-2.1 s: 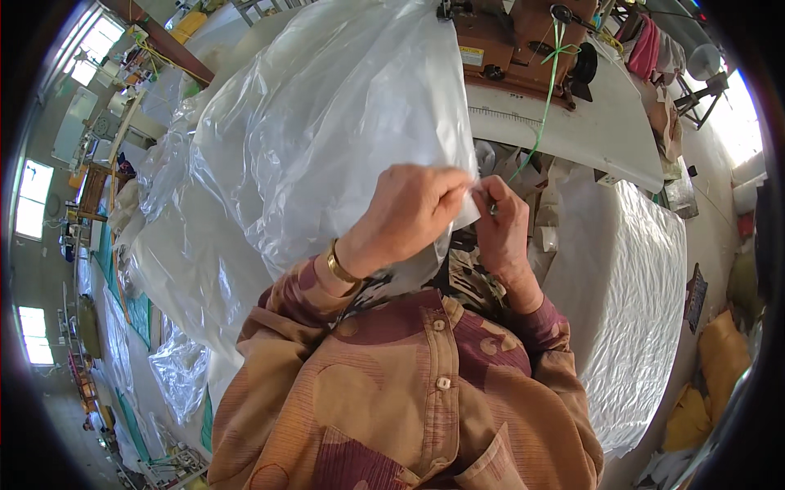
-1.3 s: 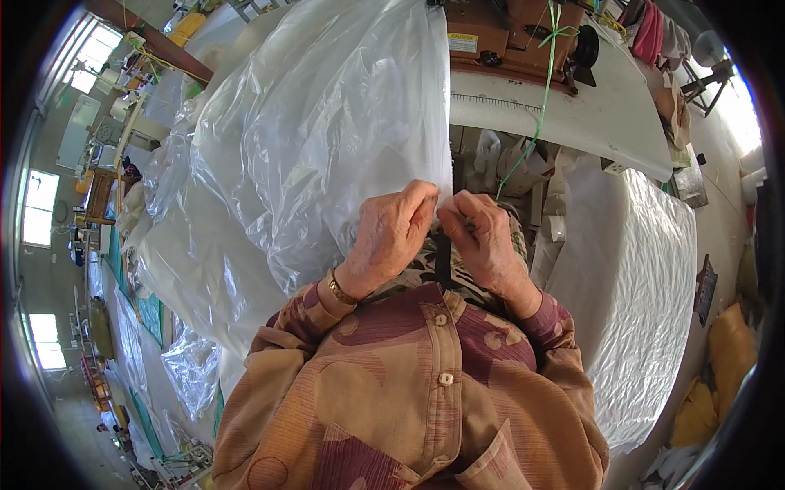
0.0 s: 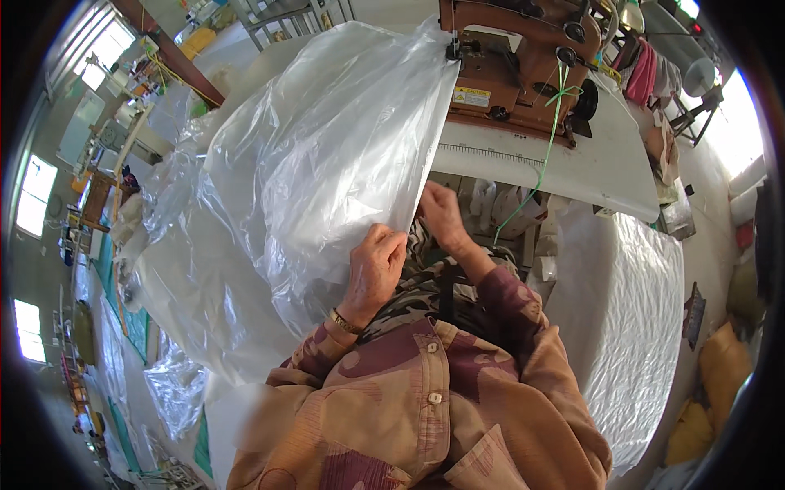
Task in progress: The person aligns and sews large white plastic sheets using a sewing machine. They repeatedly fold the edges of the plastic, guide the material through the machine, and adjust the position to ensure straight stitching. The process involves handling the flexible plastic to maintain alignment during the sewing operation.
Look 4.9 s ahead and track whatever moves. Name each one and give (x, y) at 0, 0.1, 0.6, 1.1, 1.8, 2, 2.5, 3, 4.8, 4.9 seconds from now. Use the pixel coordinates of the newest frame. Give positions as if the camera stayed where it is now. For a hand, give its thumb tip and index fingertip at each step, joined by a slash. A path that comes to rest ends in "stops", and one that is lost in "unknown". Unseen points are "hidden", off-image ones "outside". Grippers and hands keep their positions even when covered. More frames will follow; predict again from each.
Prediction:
large translucent white plastic sheet: (321, 178) (326, 176) (329, 167) (335, 147) (334, 130) (326, 138) (314, 149) (316, 130) (318, 142) (318, 139)
left hand: (403, 240)/(404, 236) (407, 244)/(407, 236) (397, 248)/(407, 219) (403, 225)/(422, 214) (441, 139)/(445, 129) (454, 166)/(461, 144) (333, 240)/(327, 222) (399, 275)/(404, 269) (429, 144)/(427, 140) (427, 140)/(425, 138)
right hand: (412, 189)/(405, 196) (431, 175)/(418, 188) (420, 162)/(410, 174) (439, 99)/(440, 117) (442, 99)/(445, 124) (449, 101)/(445, 120) (442, 139)/(444, 126) (442, 140)/(436, 142) (463, 139)/(457, 141) (464, 140)/(460, 140)

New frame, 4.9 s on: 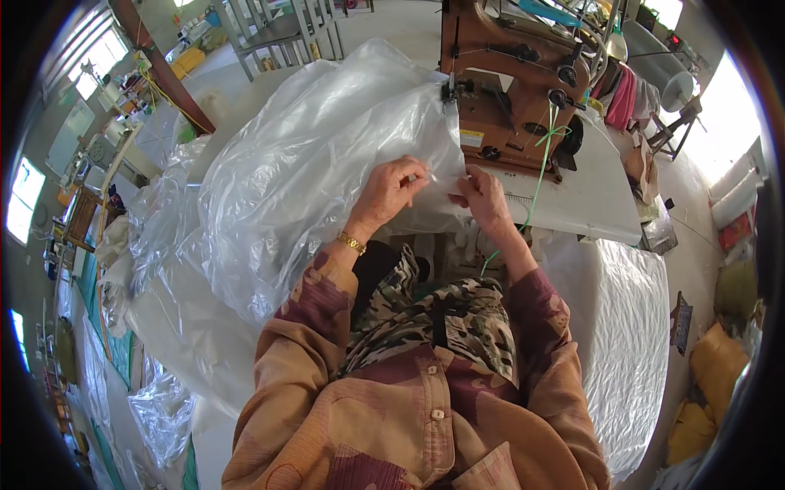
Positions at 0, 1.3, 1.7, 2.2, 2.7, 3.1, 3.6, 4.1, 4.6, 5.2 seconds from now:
large translucent white plastic sheet: (316, 178) (300, 170) (310, 169) (313, 169) (315, 174) (319, 168) (322, 169) (323, 171) (325, 164) (317, 164)
left hand: (424, 182)/(423, 179) (381, 135)/(378, 134) (396, 134)/(392, 133) (417, 182)/(416, 174) (430, 187)/(435, 179) (437, 195)/(444, 186) (443, 204)/(449, 193) (399, 179)/(410, 150) (391, 238)/(390, 207) (450, 178)/(450, 184)
right hand: (458, 179)/(454, 179) (433, 133)/(433, 120) (415, 174)/(415, 156) (428, 156)/(441, 126) (456, 181)/(471, 163) (458, 175)/(448, 181) (454, 171)/(447, 188) (468, 170)/(457, 180) (454, 186)/(449, 199) (454, 195)/(463, 201)

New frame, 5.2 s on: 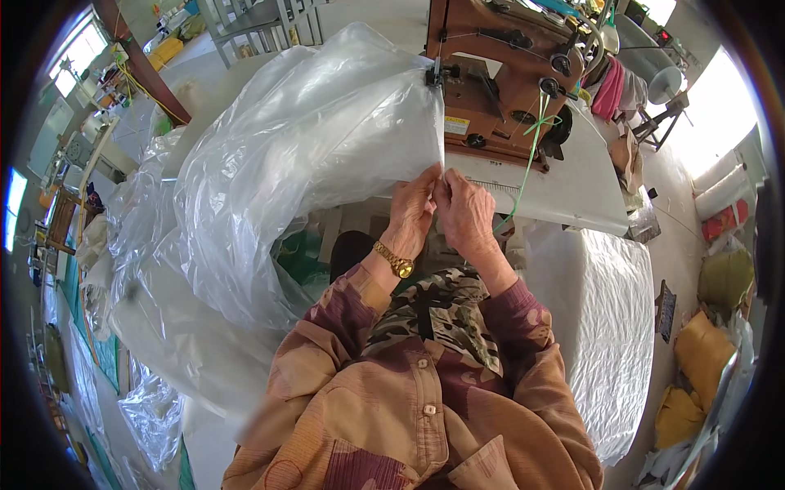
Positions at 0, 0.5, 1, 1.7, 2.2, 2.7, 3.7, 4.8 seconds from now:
large translucent white plastic sheet: (294, 153) (286, 157) (293, 153) (292, 146) (283, 147) (285, 145) (302, 123) (293, 128)
left hand: (434, 166)/(434, 173) (426, 167)/(427, 175) (451, 221)/(449, 203) (418, 175)/(425, 171) (424, 120)/(425, 120) (429, 113)/(423, 110) (430, 105)/(421, 102) (423, 117)/(419, 105)
right hand: (438, 184)/(448, 190) (434, 185)/(447, 183) (430, 161)/(428, 175) (437, 142)/(441, 135) (437, 125)/(434, 102) (434, 115)/(431, 99) (430, 114)/(439, 98) (435, 108)/(437, 99)

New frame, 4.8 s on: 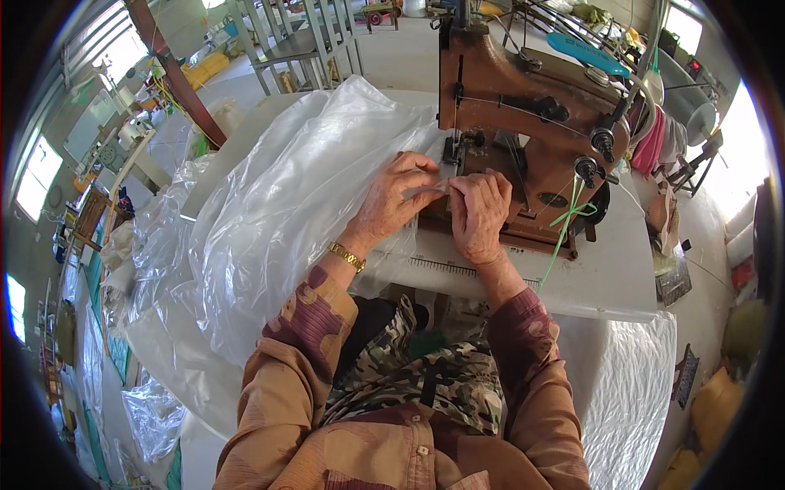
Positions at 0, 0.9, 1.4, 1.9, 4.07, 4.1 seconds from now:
left hand: (438, 199)/(435, 183) (443, 178)/(433, 174) (424, 211)/(413, 196) (372, 173)/(373, 156) (421, 172)/(433, 167) (421, 172)/(432, 166)

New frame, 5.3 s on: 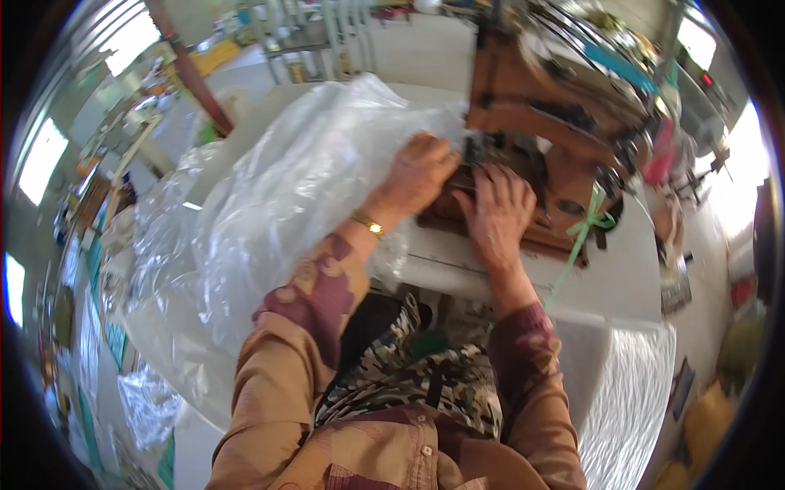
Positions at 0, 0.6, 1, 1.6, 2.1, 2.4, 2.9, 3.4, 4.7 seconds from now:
large translucent white plastic sheet: (294, 198) (279, 207) (303, 201) (315, 197) (314, 199) (312, 198) (314, 197) (312, 198) (318, 208)
left hand: (447, 170)/(454, 159) (438, 183)/(449, 157) (314, 168)/(295, 147) (320, 185)/(300, 170) stops

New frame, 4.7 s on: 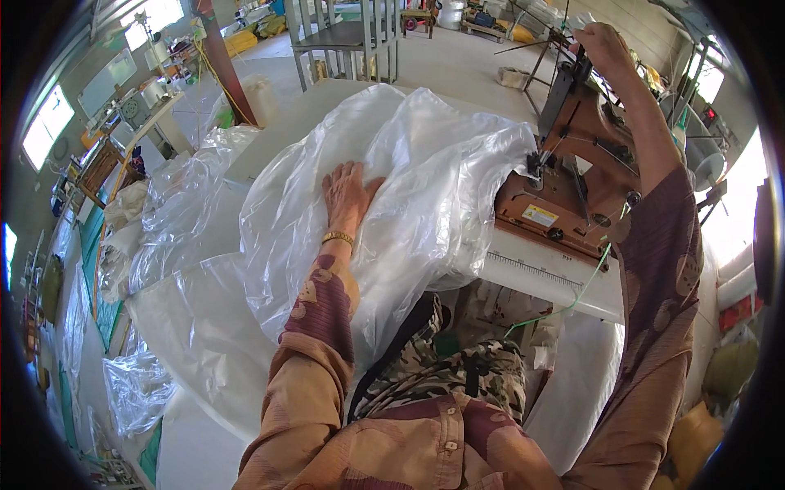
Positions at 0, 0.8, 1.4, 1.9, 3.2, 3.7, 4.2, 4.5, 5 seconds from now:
large translucent white plastic sheet: (374, 202) (375, 204) (378, 209) (386, 216) (368, 255) (373, 258) (376, 255) (391, 257) (394, 262)
left hand: (378, 180)/(360, 166) (376, 181)/(357, 166) (361, 183)/(346, 173) (278, 208)/(270, 191) (250, 165)/(243, 171) (443, 256)/(450, 228) (366, 193)/(360, 179) (475, 291)/(470, 278) (477, 319)/(473, 313)
right hand: (573, 31)/(581, 43) (579, 51)/(585, 56) (529, 259)/(526, 258) (434, 283)/(426, 276) (449, 302)/(438, 300) (444, 306)/(435, 310) (463, 317)/(445, 330) (457, 323)/(443, 331) (453, 332)/(446, 346)

